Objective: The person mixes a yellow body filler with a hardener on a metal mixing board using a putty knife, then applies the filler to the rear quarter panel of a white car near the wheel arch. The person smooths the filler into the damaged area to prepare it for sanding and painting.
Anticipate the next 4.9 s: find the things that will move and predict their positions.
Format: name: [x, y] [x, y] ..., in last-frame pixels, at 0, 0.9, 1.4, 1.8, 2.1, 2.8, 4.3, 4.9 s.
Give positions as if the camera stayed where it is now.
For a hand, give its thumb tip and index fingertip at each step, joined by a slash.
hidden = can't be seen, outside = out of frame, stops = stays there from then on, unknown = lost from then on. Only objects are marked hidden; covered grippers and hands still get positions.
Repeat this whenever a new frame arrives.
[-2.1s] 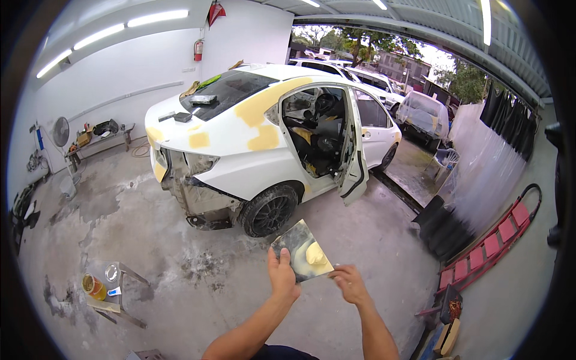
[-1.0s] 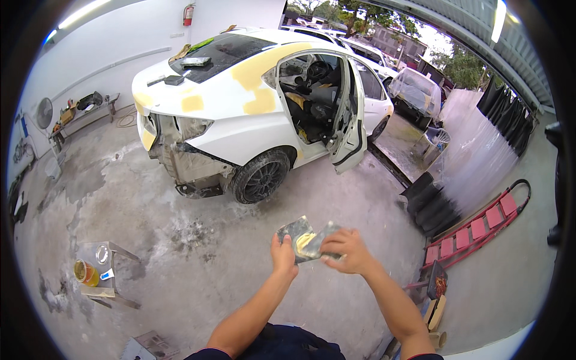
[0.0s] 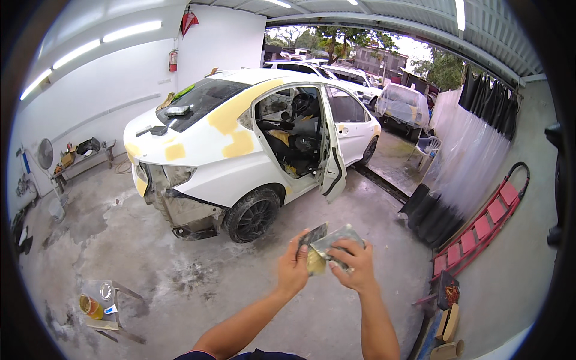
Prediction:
metal mixing board with yellow filler: [311, 250] [290, 253] [280, 262] [292, 264] [324, 259] [411, 243] [408, 197] [378, 192]
flat metal putty knife: [338, 245] [322, 248] [305, 259] [316, 259] [352, 251] [438, 256] [431, 180] [409, 183]
left hand: [300, 245]/[300, 229] [271, 250]/[269, 243] [268, 259]/[265, 251] [281, 261]/[277, 253] [312, 258]/[310, 250] [406, 234]/[406, 227] [403, 196]/[402, 194] [375, 193]/[367, 190]
right hand: [336, 267]/[336, 257] [339, 255]/[329, 246] [301, 266]/[301, 260] [316, 276]/[316, 269] [357, 268]/[353, 260] [436, 268]/[435, 261] [430, 193]/[427, 184] [412, 191]/[408, 183]

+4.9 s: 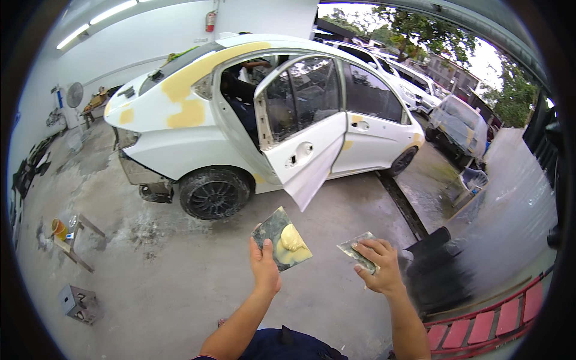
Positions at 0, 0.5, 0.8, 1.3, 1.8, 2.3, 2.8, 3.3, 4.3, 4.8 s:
metal mixing board with yellow filler: [281, 239] [187, 170] [166, 191] [206, 194] [219, 201] [212, 209] stops
flat metal putty knife: [360, 251] [244, 246] [241, 220] [258, 194] [268, 179] [265, 174] [265, 173] [263, 170] stops
left hand: [267, 240]/[261, 227] [169, 176]/[163, 160] [151, 191]/[149, 186] [197, 196]/[196, 194] [213, 204]/[213, 200] [205, 212]/[207, 207] stops
right hand: [355, 269]/[356, 249] [257, 249]/[244, 237] [265, 217]/[243, 210] [269, 190]/[259, 188] [269, 185]/[273, 173] [268, 181]/[263, 181] [267, 178]/[263, 178] [266, 178]/[261, 177] stops

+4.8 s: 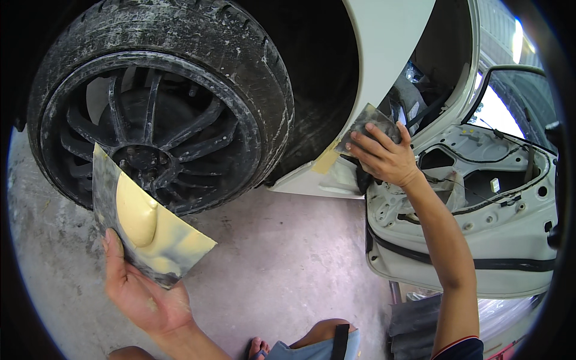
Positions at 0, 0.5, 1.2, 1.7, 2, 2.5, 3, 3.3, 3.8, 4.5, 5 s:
metal mixing board with yellow filler: [144, 223] [143, 222] [146, 222] [148, 222] [149, 220] [139, 221] [145, 221] [264, 232] [285, 233] [222, 230] [201, 234]
flat metal putty knife: [367, 133] [367, 134] [383, 139] [371, 129] [370, 128] [383, 148] [358, 155] [346, 251] [341, 251] [344, 193] [341, 165]
left hand: [107, 234]/[119, 208] [105, 233]/[119, 207] [109, 234]/[123, 210] [111, 233]/[122, 209] [113, 232]/[125, 205] [107, 230]/[119, 205] [104, 232]/[115, 209] [235, 225]/[225, 212] [270, 234]/[261, 211] [195, 233]/[181, 213] [174, 238]/[165, 220]
right hand: [365, 156]/[350, 146] [365, 155]/[352, 146] [380, 163]/[368, 149] [370, 152]/[357, 143] [368, 151]/[355, 139] [379, 175]/[369, 158] [356, 180]/[346, 168] [366, 288]/[354, 240] [332, 284]/[333, 259] [333, 206]/[346, 183] [320, 182]/[341, 157]

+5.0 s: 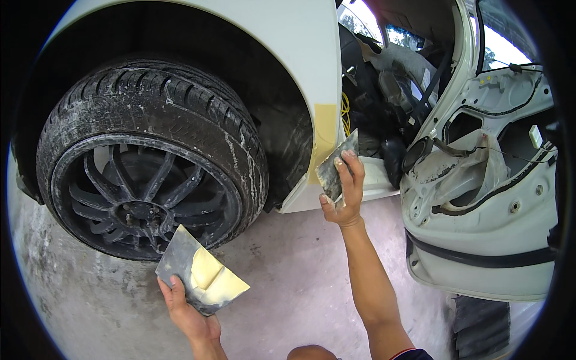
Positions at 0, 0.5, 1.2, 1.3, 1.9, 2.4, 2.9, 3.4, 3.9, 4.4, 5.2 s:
metal mixing board with yellow filler: [200, 271] [200, 272] [198, 277] [198, 278] [204, 277] [213, 276] [246, 259] [243, 261] [183, 261] [182, 262] [214, 265]
flat metal putty knife: [337, 169] [333, 176] [341, 182] [342, 181] [337, 180] [344, 220] [354, 271] [317, 278] [355, 142] [352, 142] [348, 137]
left hand: [170, 277]/[167, 262] [171, 279]/[168, 262] [170, 282]/[168, 265] [170, 283]/[168, 267] [175, 282]/[173, 265] [186, 283]/[181, 262] [218, 267]/[211, 246] [207, 266]/[198, 238] [152, 269]/[146, 256] [150, 267]/[148, 255] [183, 266]/[181, 248]
right hand: [318, 195]/[336, 160] [313, 198]/[332, 166] [317, 193]/[341, 167] [317, 194]/[341, 168] [319, 196]/[340, 172] [327, 231]/[349, 209] [349, 295]/[347, 274] [326, 317]/[310, 291] [334, 174]/[342, 134] [336, 169]/[341, 127] [327, 162]/[331, 122]

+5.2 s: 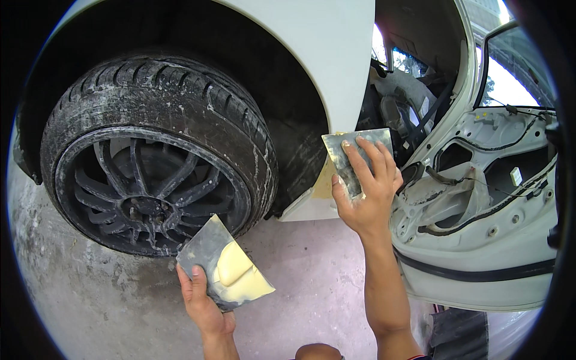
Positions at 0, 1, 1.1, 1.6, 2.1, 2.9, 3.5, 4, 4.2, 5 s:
metal mixing board with yellow filler: [223, 265] [220, 267] [219, 268] [216, 273] [222, 273] [222, 272] [255, 274] [253, 280] [243, 280] [236, 280]
flat metal putty knife: [358, 162] [348, 178] [345, 184] [333, 202] [333, 229] [357, 185] [326, 290] [345, 229] [342, 218] [331, 217]
left hand: [194, 266]/[190, 247] [192, 267]/[188, 251] [192, 268]/[188, 252] [191, 271]/[186, 257] [196, 271]/[191, 255] [195, 271]/[191, 254] [236, 272]/[228, 256] [231, 276]/[226, 256] [221, 278]/[217, 260] [212, 277]/[209, 260]
right hand: [337, 182]/[345, 148] [324, 195]/[334, 170] [321, 200]/[331, 177] [310, 216]/[320, 197] [317, 244]/[328, 222] [331, 204]/[342, 179] [342, 313]/[331, 289] [351, 233]/[352, 227] [349, 213]/[350, 207] [338, 212]/[337, 206]

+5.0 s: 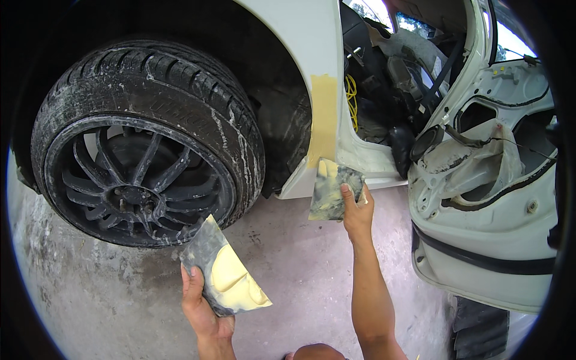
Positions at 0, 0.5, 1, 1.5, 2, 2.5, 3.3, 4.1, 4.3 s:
metal mixing board with yellow filler: [222, 268] [221, 268] [218, 268] [210, 267] [207, 268] [208, 269] [211, 267] [296, 274] [258, 240]
flat metal putty knife: [337, 190] [335, 190] [328, 192] [327, 193] [323, 191] [321, 189] [325, 197] [387, 233] [372, 250]
left hand: [193, 266]/[194, 246] [191, 266]/[194, 247] [189, 266]/[191, 248] [181, 266]/[184, 247] [178, 267]/[180, 249] [179, 267]/[182, 249] [183, 267]/[185, 247] [263, 251]/[275, 228] [231, 247]/[227, 222]
right hand: [344, 183]/[344, 177] [344, 181]/[342, 177] [345, 189]/[340, 178] [342, 194]/[338, 181] [339, 190]/[334, 179] [336, 189]/[330, 178] [340, 199]/[335, 186] [387, 236]/[392, 230] [375, 258]/[383, 248]

